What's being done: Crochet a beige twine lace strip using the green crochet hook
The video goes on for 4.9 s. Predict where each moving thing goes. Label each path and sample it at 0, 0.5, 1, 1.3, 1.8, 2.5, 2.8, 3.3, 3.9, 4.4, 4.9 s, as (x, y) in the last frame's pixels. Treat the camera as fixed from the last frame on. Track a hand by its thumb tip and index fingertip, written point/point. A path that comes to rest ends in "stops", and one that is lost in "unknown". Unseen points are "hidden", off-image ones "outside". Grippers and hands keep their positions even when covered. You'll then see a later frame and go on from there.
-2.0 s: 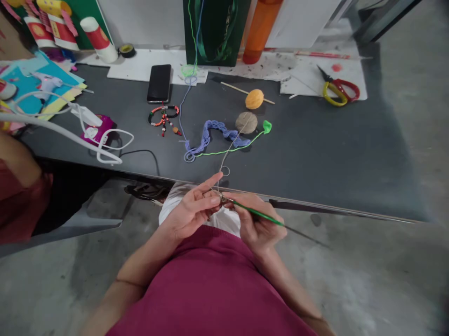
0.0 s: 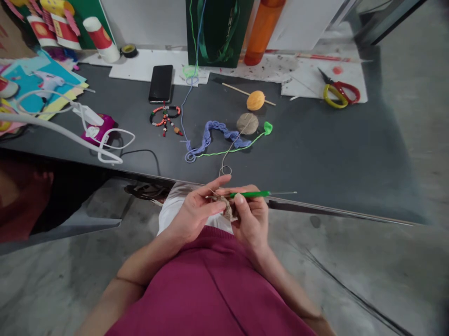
green crochet hook: (250, 195) (244, 209) (262, 202) (266, 197) (252, 195) (257, 191) (256, 205) (258, 189) (261, 188) (261, 187) (263, 184)
left hand: (229, 204)/(228, 178) (224, 198)/(217, 167) (223, 199)/(220, 169) (221, 202)/(226, 175) (228, 203)/(220, 169) (224, 200)/(217, 167) (229, 201)/(221, 168) (225, 199)/(217, 168) stops
right hand: (236, 192)/(231, 194) (224, 199)/(223, 197) (242, 198)/(238, 197) (250, 195)/(245, 197) (233, 193)/(231, 194) (236, 188)/(233, 189) (234, 195)/(235, 193) (244, 186)/(241, 188) (247, 185)/(243, 189) (247, 185)/(242, 188) (251, 182)/(245, 188)

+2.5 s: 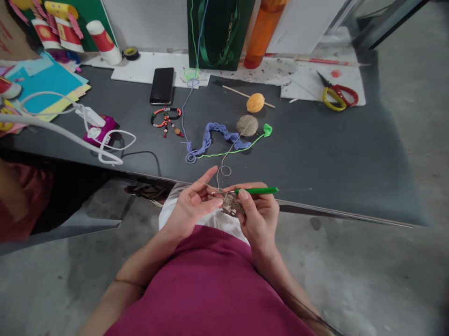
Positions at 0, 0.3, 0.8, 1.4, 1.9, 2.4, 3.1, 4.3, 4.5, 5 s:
green crochet hook: (257, 191) (256, 205) (258, 190) (260, 188) (260, 188) (262, 185) (264, 185) (264, 223) (264, 218) (260, 233)
beige twine lace strip: (231, 203) (231, 200) (233, 202) (233, 202) (233, 203) (233, 203) (233, 201) (218, 200) stops
left hand: (224, 200)/(217, 168) (229, 201)/(221, 169) (225, 199)/(217, 169) (222, 199)/(215, 168) (222, 198)/(215, 169) (221, 199)/(216, 170) (220, 201)/(214, 169) (217, 197)/(207, 168) stops
right hand: (236, 188)/(233, 189) (234, 195)/(235, 193) (244, 187)/(241, 189) (246, 186)/(243, 190) (247, 185)/(242, 189) (251, 183)/(244, 189) (250, 184)/(246, 190) (237, 210)/(229, 206) (238, 208)/(230, 206) (233, 213)/(226, 205)

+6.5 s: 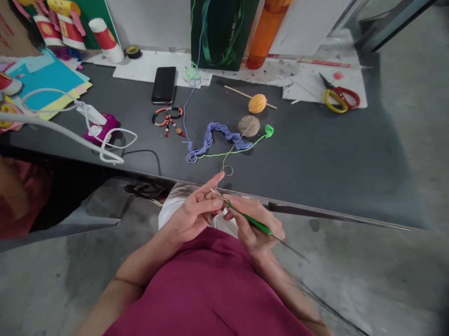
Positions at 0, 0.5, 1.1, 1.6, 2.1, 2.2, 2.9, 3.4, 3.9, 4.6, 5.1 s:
green crochet hook: (250, 219) (264, 192) (248, 218) (265, 201) (257, 194) (254, 197) (258, 202) (259, 190) (255, 191) (250, 203) (265, 192)
beige twine lace strip: (222, 209) (235, 211) (225, 203) (230, 204) (229, 203) (228, 203) (228, 205) (228, 209) (230, 203) (226, 202) (229, 209)
left hand: (225, 202)/(227, 175) (223, 205)/(225, 177) (226, 200)/(218, 170) (224, 198)/(220, 172) (227, 203)/(226, 176) (229, 203)/(225, 175) (224, 199)/(220, 170) (225, 204)/(226, 180) (226, 202)/(219, 173) (223, 196)/(215, 167) (223, 200)/(220, 175)
right hand: (232, 209)/(227, 203) (249, 192)/(243, 194) (227, 206)/(226, 202) (244, 198)/(241, 197) (244, 192)/(239, 194) (240, 194)/(234, 196) (238, 198)/(235, 196) (247, 189)/(240, 192) (239, 189)/(236, 191) (231, 198)/(229, 196) (250, 190)/(243, 192)

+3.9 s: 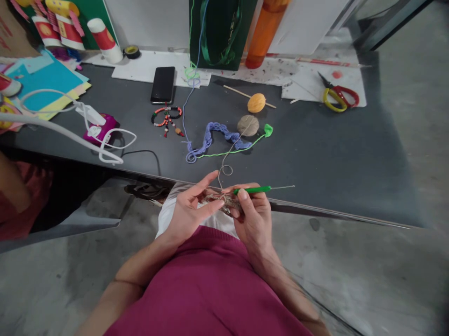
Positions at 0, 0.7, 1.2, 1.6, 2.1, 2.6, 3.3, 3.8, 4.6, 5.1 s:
green crochet hook: (253, 190) (249, 202) (263, 192) (254, 198) (256, 202) (262, 190) (259, 203) (254, 189) (255, 201) (254, 189)
beige twine lace strip: (229, 203) (225, 202) (228, 208) (228, 205) (227, 205) (227, 210) (228, 206) (227, 214) (226, 207) (224, 212)
left hand: (225, 202)/(218, 173) (222, 196)/(214, 167) (221, 200)/(219, 175) (223, 198)/(218, 172) (220, 197)/(214, 168) (221, 199)/(221, 176) (222, 198)/(219, 172) (224, 202)/(225, 179) (221, 198)/(219, 173) (222, 203)/(226, 181)
right hand: (238, 188)/(235, 191) (230, 198)/(227, 195) (248, 189)/(242, 191) (234, 195)/(230, 195) (235, 197)/(232, 196) (246, 190)/(241, 192) (237, 197)/(231, 196) (241, 189)/(235, 193) (237, 196)/(232, 196) (246, 186)/(238, 190)

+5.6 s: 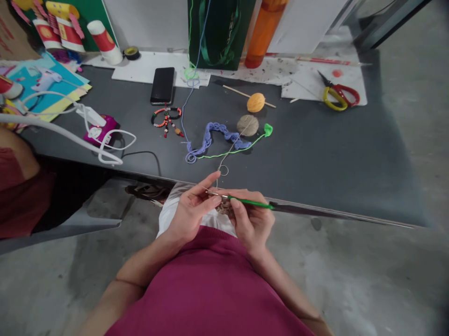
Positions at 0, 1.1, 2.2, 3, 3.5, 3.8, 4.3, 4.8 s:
green crochet hook: (250, 202) (250, 195) (257, 194) (271, 193) (253, 222) (252, 221) (257, 186) (253, 203)
beige twine lace strip: (225, 207) (225, 213) (232, 205) (238, 208) (225, 204) (220, 208) (231, 209) (227, 208)
left hand: (222, 197)/(219, 174) (226, 206)/(229, 180) (226, 206)/(222, 170) (225, 205)/(225, 174) (224, 203)/(215, 167) (221, 203)/(224, 179) (223, 207)/(227, 181) (226, 202)/(219, 171)
right hand: (229, 198)/(225, 197) (236, 193)/(231, 195) (243, 189)/(242, 191) (254, 195)/(248, 199) (233, 210)/(223, 206) (231, 209)/(225, 204) (245, 187)/(239, 191) (231, 200)/(228, 198)

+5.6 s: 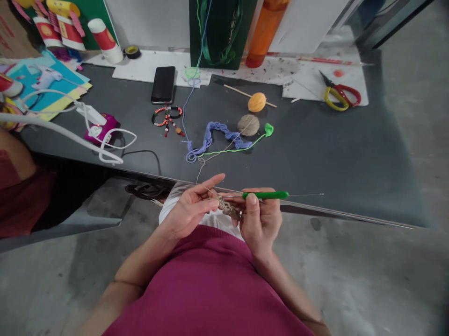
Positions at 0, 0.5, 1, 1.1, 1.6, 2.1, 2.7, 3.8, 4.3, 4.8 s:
green crochet hook: (266, 195) (251, 195) (242, 214) (243, 207) (250, 198) (265, 196) (246, 194) (264, 186) (295, 184) (337, 191)
beige twine lace strip: (229, 207) (224, 205) (220, 205) (219, 206) (221, 207) (225, 213) (228, 210) (239, 203) (259, 205) (302, 199)
left hand: (222, 203)/(223, 178) (227, 207)/(227, 178) (223, 196)/(222, 174) (222, 198)/(222, 173) (224, 204)/(224, 175) (222, 213)/(231, 181) (228, 213)/(231, 179) (224, 205)/(229, 197) (175, 193)/(189, 177) (161, 175)/(163, 165)
right hand: (248, 193)/(244, 195) (233, 193)/(230, 195) (224, 203)/(225, 199) (227, 201)/(226, 197) (235, 197)/(234, 198) (249, 197)/(245, 198) (238, 195)/(232, 199) (256, 185)/(248, 190) (295, 184)/(285, 190) (329, 187)/(332, 189)

